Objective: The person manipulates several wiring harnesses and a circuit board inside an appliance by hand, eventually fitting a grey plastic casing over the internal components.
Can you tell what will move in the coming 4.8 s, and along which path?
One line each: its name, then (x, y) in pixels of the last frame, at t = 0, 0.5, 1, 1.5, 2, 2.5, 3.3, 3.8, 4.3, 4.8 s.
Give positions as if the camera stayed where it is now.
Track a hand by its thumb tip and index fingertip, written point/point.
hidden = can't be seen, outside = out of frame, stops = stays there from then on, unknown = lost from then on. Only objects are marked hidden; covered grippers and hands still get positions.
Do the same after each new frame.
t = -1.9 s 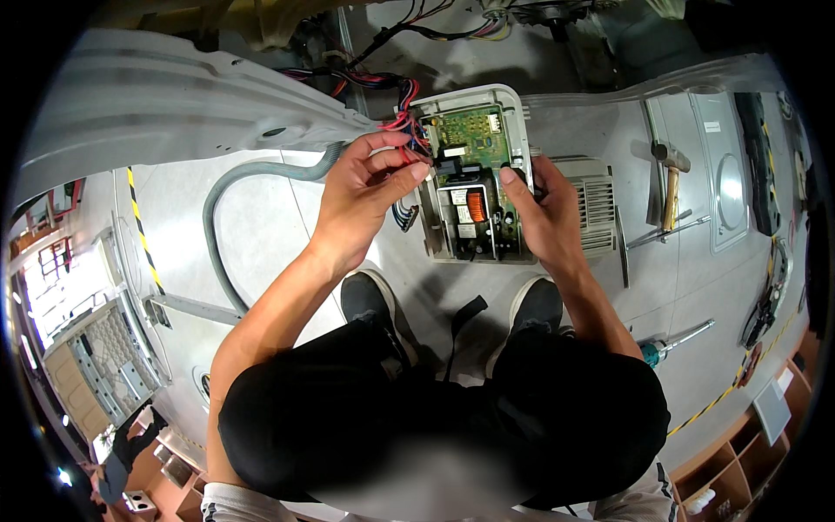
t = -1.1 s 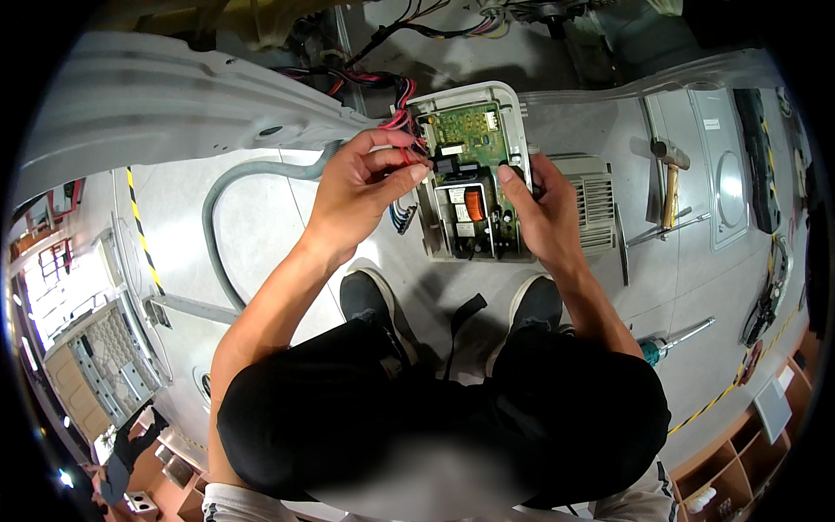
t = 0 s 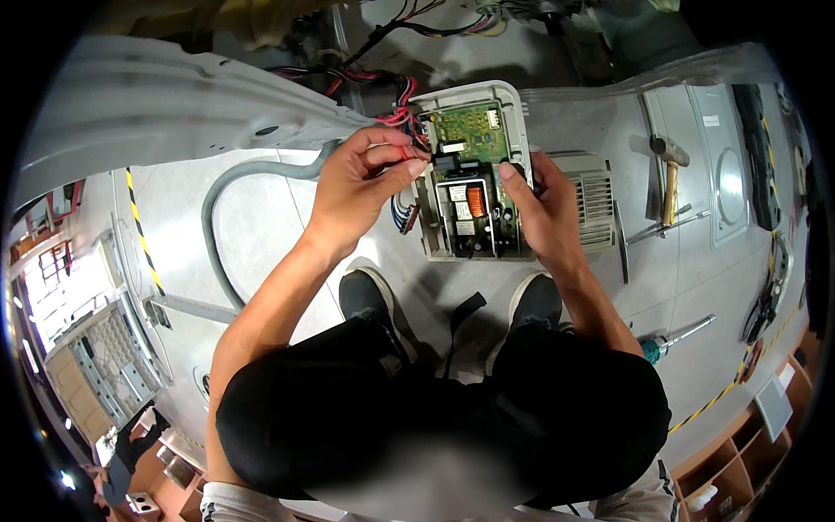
red wires with white connector: (401, 130) (394, 134) (400, 134) (399, 133) (392, 135) (398, 144) (401, 134) (402, 145) stops
left hand: (417, 166)/(410, 141) (413, 166)/(406, 143) (422, 166)/(413, 142) (417, 161)/(411, 142) (410, 156)/(410, 144) (421, 186)/(412, 156) (418, 179)/(430, 143) (407, 184)/(428, 159) (412, 189)/(425, 163) (405, 189)/(412, 170)

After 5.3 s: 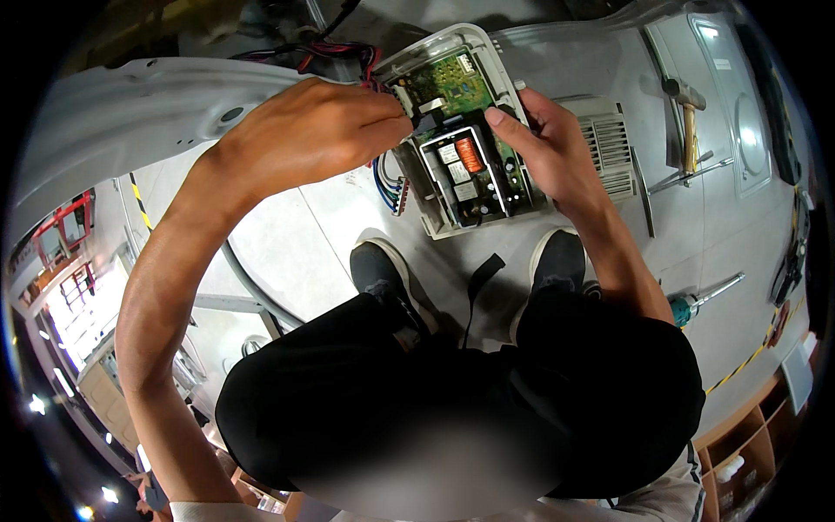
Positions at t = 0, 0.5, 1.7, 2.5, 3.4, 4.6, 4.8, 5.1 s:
red wires with white connector: (377, 94) (380, 93) (383, 95) (391, 115) (349, 93) stops
blue and white wire bundle with red connector: (389, 185) (389, 185) (389, 185) (389, 185) (380, 146) (381, 172) (379, 170) (374, 179)
left hand: (361, 139)/(394, 123) (363, 141)/(402, 123) (361, 138)/(406, 123) (363, 117)/(399, 111) (377, 154)/(380, 160) (402, 128)/(411, 132) (391, 122)/(411, 128) (363, 129)/(399, 141)

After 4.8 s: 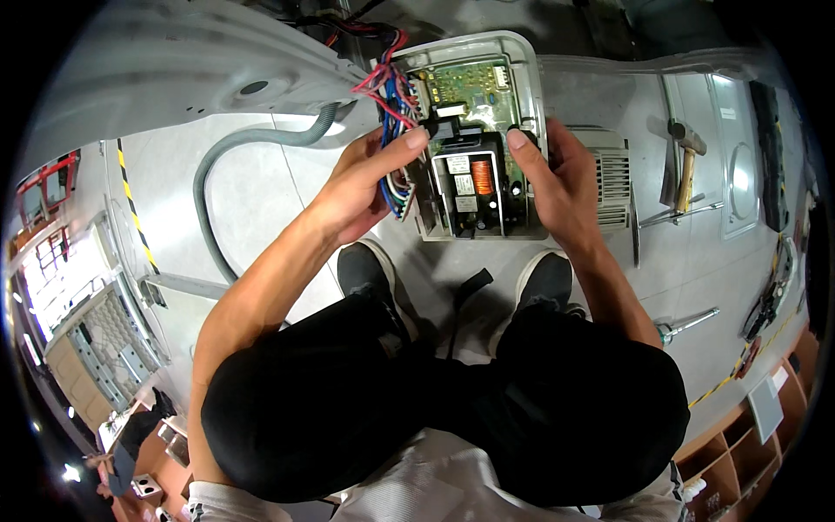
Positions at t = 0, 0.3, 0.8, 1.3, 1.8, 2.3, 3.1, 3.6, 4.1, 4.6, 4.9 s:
circuit board in grey plastic housing: (470, 138) (462, 139) (457, 140) (474, 139) (484, 138) (488, 143) (495, 137) (491, 140) stops
blue and white wire bundle with red connector: (394, 176) (386, 184) (384, 182) (400, 175) (424, 160) (384, 161) (439, 143) (426, 165) (448, 174) (447, 166) (445, 168)
left hand: (417, 128)/(428, 136) (383, 130)/(414, 148) (406, 140)/(415, 145) (433, 133)/(435, 133) (417, 114)/(442, 127) (390, 138)/(388, 161) (394, 123)/(413, 152) (414, 206)/(430, 155) (447, 204)/(452, 163) (425, 183)/(449, 148) (407, 153)/(433, 127)
right hand: (513, 137)/(509, 134) (504, 140)/(503, 130) (496, 145)/(501, 135) (511, 137)/(507, 138) (529, 128)/(515, 118) (530, 129)/(517, 123) (538, 128)/(520, 121) (531, 128)/(517, 120) (533, 130)/(518, 122) (535, 133)/(519, 129) (533, 134)/(517, 129)

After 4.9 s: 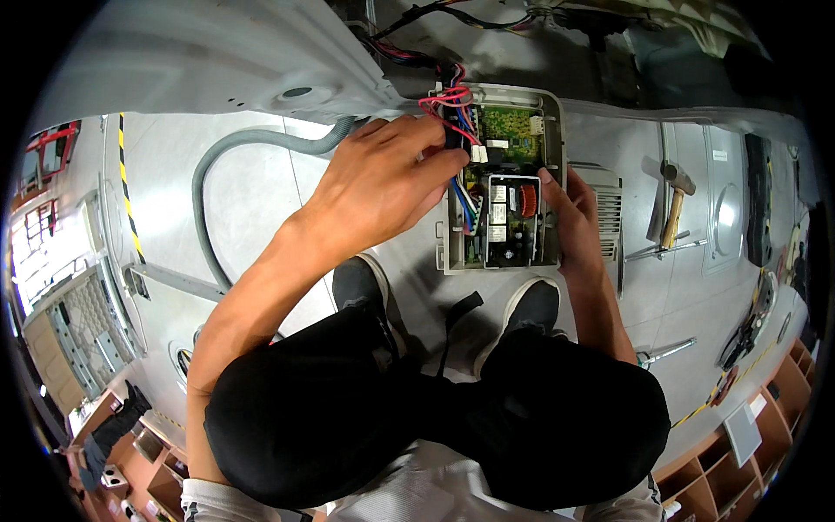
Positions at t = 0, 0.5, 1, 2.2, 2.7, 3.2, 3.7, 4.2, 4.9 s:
blue and white wire bundle with red connector: (465, 196) (435, 186) (412, 201) (395, 172) (419, 190) (438, 184) (445, 172) (441, 186) (420, 200)
left hand: (431, 177)/(460, 156) (414, 166)/(433, 147) (417, 168)/(424, 165) (428, 146)/(424, 129) (417, 160)/(437, 137) (429, 155)/(433, 147) (431, 167)/(443, 139) (448, 138)/(430, 131) (435, 142)/(440, 148)

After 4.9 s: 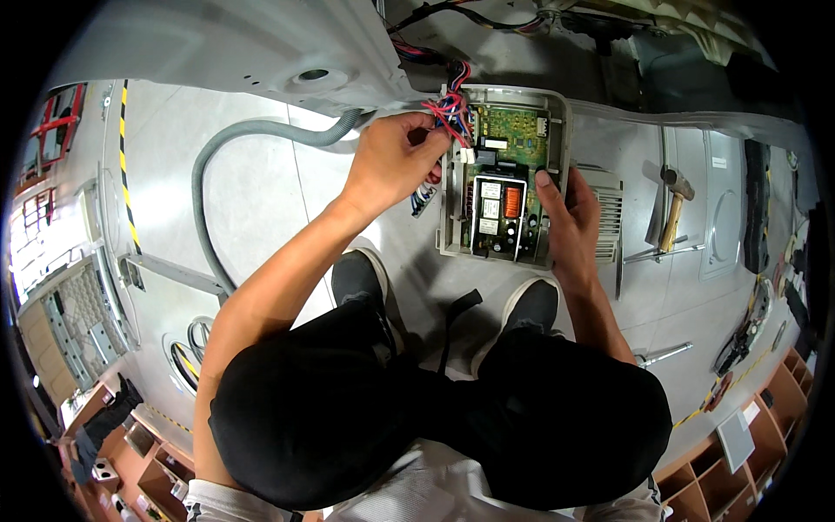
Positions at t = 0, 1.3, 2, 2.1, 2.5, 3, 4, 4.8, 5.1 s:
blue and white wire bundle with red connector: (424, 193) (447, 189) (443, 193) (443, 191) (449, 188) (449, 188) (451, 197) stops
left hand: (441, 136)/(446, 143) (448, 133)/(443, 137) (449, 138)/(446, 128) (445, 137)/(446, 128) (439, 136)/(440, 127) (449, 143)/(444, 124) (450, 156)/(436, 96) (447, 155)/(442, 101) (449, 149)/(434, 105)

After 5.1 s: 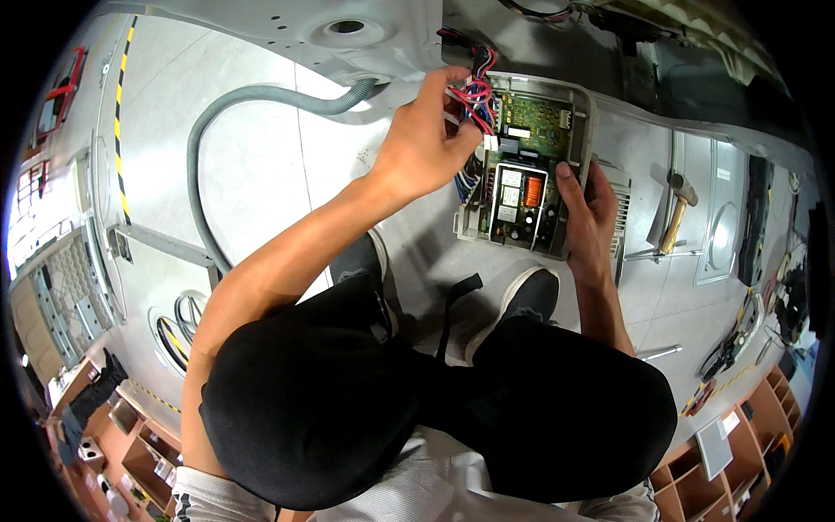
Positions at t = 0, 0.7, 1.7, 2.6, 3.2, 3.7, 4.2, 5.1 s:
left hand: (472, 127)/(459, 81) (473, 115)/(470, 102) (483, 112)/(487, 112) (479, 118)/(479, 135) (474, 118)/(463, 133) (475, 119)/(479, 134) (468, 118)/(479, 121) (472, 154)/(476, 146)

